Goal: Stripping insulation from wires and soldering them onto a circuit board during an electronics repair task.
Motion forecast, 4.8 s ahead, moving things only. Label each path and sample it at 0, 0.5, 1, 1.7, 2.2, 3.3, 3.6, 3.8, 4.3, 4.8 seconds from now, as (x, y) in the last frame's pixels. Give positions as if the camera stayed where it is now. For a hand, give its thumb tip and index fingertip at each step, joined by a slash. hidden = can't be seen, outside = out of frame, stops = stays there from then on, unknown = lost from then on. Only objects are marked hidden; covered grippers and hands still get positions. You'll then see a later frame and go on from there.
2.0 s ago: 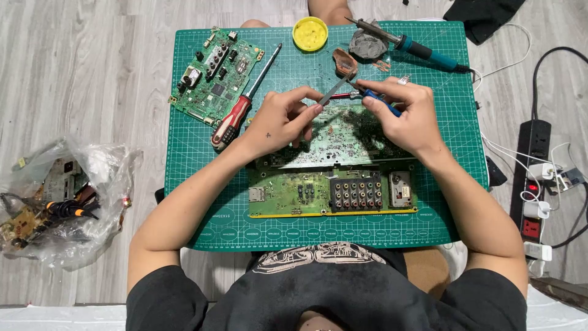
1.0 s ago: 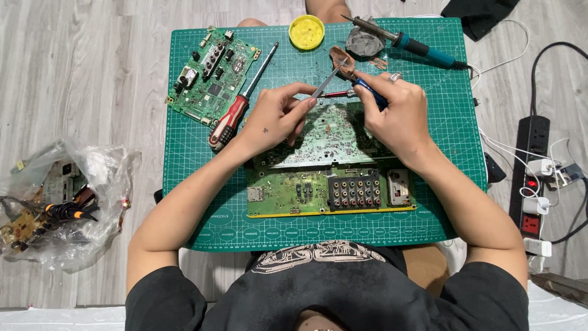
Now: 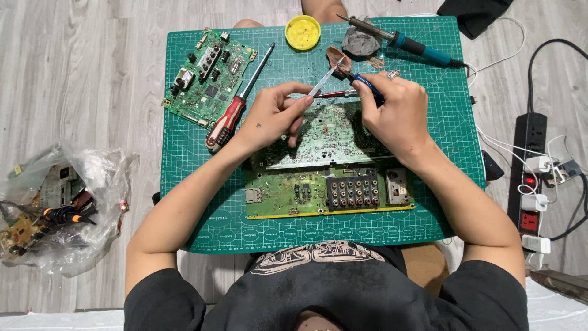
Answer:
metal tweezers: (324, 79) (314, 66) (321, 80) (328, 84) (330, 86) (328, 86) (325, 83) (324, 82) (326, 95) (322, 84)
blue-handled wire cutters: (361, 81) (435, 46) (366, 85) (364, 87) (366, 90) (363, 86) (363, 80) (360, 77) (425, 46) (364, 85)
left hand: (308, 101)/(315, 93) (299, 91)/(309, 85) (304, 101)/(317, 91) (308, 105)/(321, 97) (310, 107)/(323, 99) (309, 109)/(321, 100) (309, 107)/(321, 97) (307, 106)/(319, 96) (307, 117)/(319, 105) (303, 109)/(315, 96)
right hand: (358, 82)/(358, 83) (431, 51)/(433, 44) (361, 86)/(360, 73) (362, 89)/(360, 79) (365, 90)/(364, 75) (360, 90)/(361, 70) (359, 84)/(358, 70) (357, 82)/(358, 69) (422, 52)/(421, 38) (355, 93)/(362, 67)

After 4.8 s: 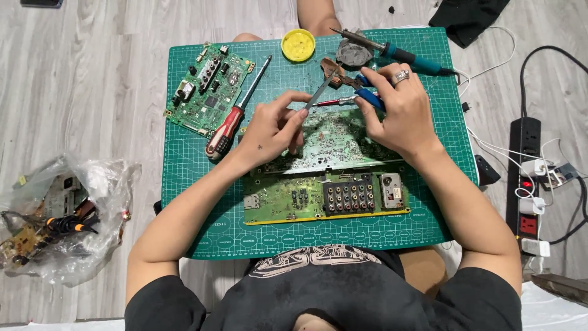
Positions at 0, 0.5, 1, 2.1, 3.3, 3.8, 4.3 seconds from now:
blue-handled wire cutters: (364, 88) (362, 92) (363, 88) (364, 92) (364, 94) (364, 88) (426, 56)
right hand: (355, 96)/(362, 70) (356, 99)/(357, 82) (361, 92)/(358, 79) (358, 101)/(362, 78) (361, 98)/(358, 89) (362, 90)/(360, 83) (427, 62)/(427, 51)

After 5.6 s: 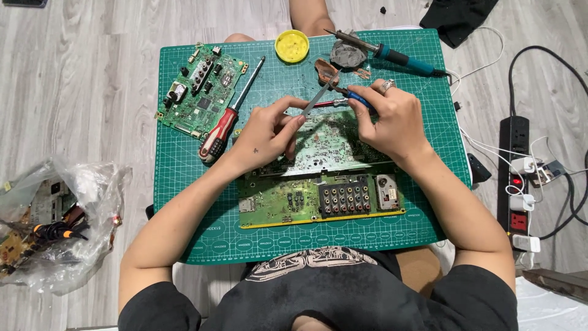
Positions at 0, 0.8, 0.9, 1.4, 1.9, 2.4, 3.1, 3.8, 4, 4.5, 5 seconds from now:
blue-handled wire cutters: (352, 96) (355, 98) (355, 98) (354, 101) (354, 100) (354, 94) (395, 67) (354, 94) (355, 97) (354, 94) (354, 91)
right hand: (352, 97)/(350, 91) (351, 103)/(351, 88) (351, 102)/(351, 89) (350, 105)/(348, 94) (355, 102)/(352, 94) (352, 96)/(352, 91) (392, 75)/(397, 56) (347, 102)/(353, 82) (347, 103)/(354, 87) (352, 98)/(355, 92) (352, 96)/(357, 96)

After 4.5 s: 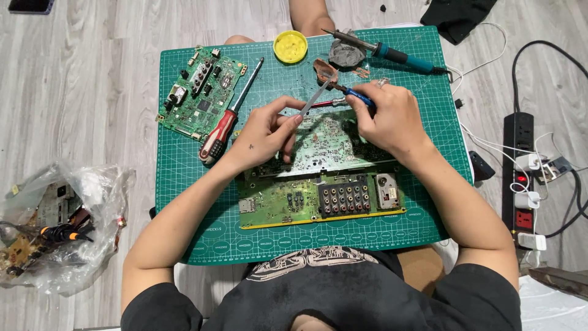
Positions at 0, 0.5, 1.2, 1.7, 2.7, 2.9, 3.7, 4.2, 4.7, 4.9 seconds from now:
metal tweezers: (315, 96) (318, 90) (317, 92) (317, 90) (310, 88) (310, 86) (318, 91) (305, 79) (300, 76) (295, 71)
blue-handled wire cutters: (353, 94) (353, 91) (352, 92) (353, 90) (382, 74) (363, 88) (354, 91) (358, 90) (355, 94) (348, 105)
left hand: (297, 119)/(310, 109) (295, 115)/(306, 108) (296, 118)/(305, 112) (296, 115)/(305, 109) (293, 111)/(302, 110) (290, 110)/(302, 103) (297, 115)/(309, 108) (289, 105)/(300, 96) (289, 99)/(296, 92) (287, 100)/(290, 95)
right hand: (350, 97)/(353, 91) (350, 95)/(355, 96) (349, 93)/(353, 95) (352, 94)/(356, 89) (380, 80)/(386, 63) (356, 92)/(363, 75) (346, 95)/(353, 72) (353, 92)/(361, 74) (346, 98)/(355, 75) (341, 110)/(348, 80)

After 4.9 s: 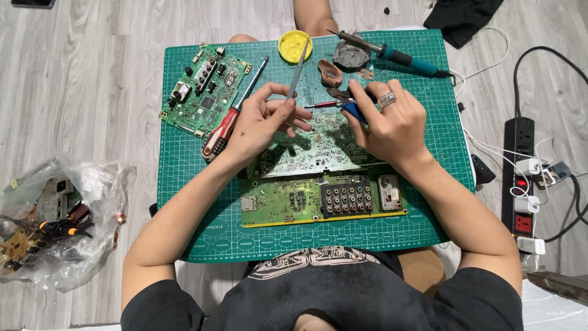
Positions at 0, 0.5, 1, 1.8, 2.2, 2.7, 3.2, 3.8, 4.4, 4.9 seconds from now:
metal tweezers: (299, 70) (285, 78) (275, 85) (276, 84) (278, 84) (279, 85) (279, 83) (276, 82) (266, 76) (267, 77)
blue-handled wire cutters: (352, 105) (347, 110) (339, 119) (334, 122) (333, 123) (332, 124) (333, 123) (337, 121) (343, 116) (341, 116)
left hand: (291, 99)/(293, 94) (287, 110)/(295, 93) (299, 125)/(288, 98) (308, 126)/(286, 97) (306, 126)/(287, 100) (305, 127)/(287, 101) (304, 126)/(286, 101) (303, 126)/(285, 99) (291, 116)/(274, 92) (292, 116)/(275, 92)
right hand: (345, 110)/(352, 80) (338, 115)/(344, 88) (331, 124)/(333, 98) (325, 128)/(324, 104) (326, 129)/(323, 105) (326, 127)/(325, 107) (327, 128)/(324, 106) (332, 126)/(328, 104) (338, 121)/(335, 99) (337, 121)/(335, 100)

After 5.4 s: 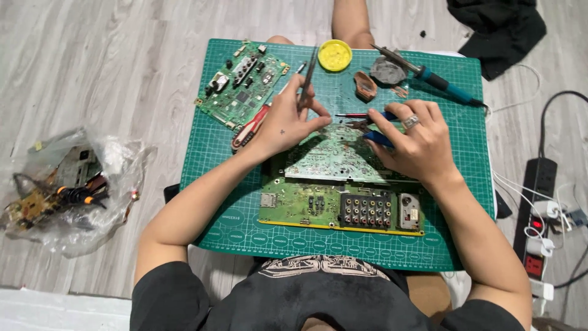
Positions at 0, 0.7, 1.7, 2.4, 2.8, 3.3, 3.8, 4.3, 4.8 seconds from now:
metal tweezers: (308, 77) (314, 78) (311, 79) (313, 81) (319, 87) (339, 98) (353, 109) (417, 68) (391, 116)
blue-handled wire cutters: (375, 128) (372, 129) (371, 129) (368, 148) (369, 152) (374, 148) (381, 146) stops
left hand: (324, 121)/(311, 95) (329, 122)/(312, 100) (317, 125)/(310, 97) (325, 127)/(318, 98) (332, 136)/(330, 100) (319, 86)/(356, 98) (324, 104)/(368, 103) (338, 124)/(341, 98) (352, 130)/(359, 117)
right hand: (369, 134)/(371, 112) (373, 134)/(373, 110) (371, 134)/(370, 111) (358, 153)/(358, 134) (354, 165)/(359, 138) (350, 159)/(349, 126) (340, 167)/(340, 134) (431, 95)/(426, 90) (380, 123)/(373, 120)

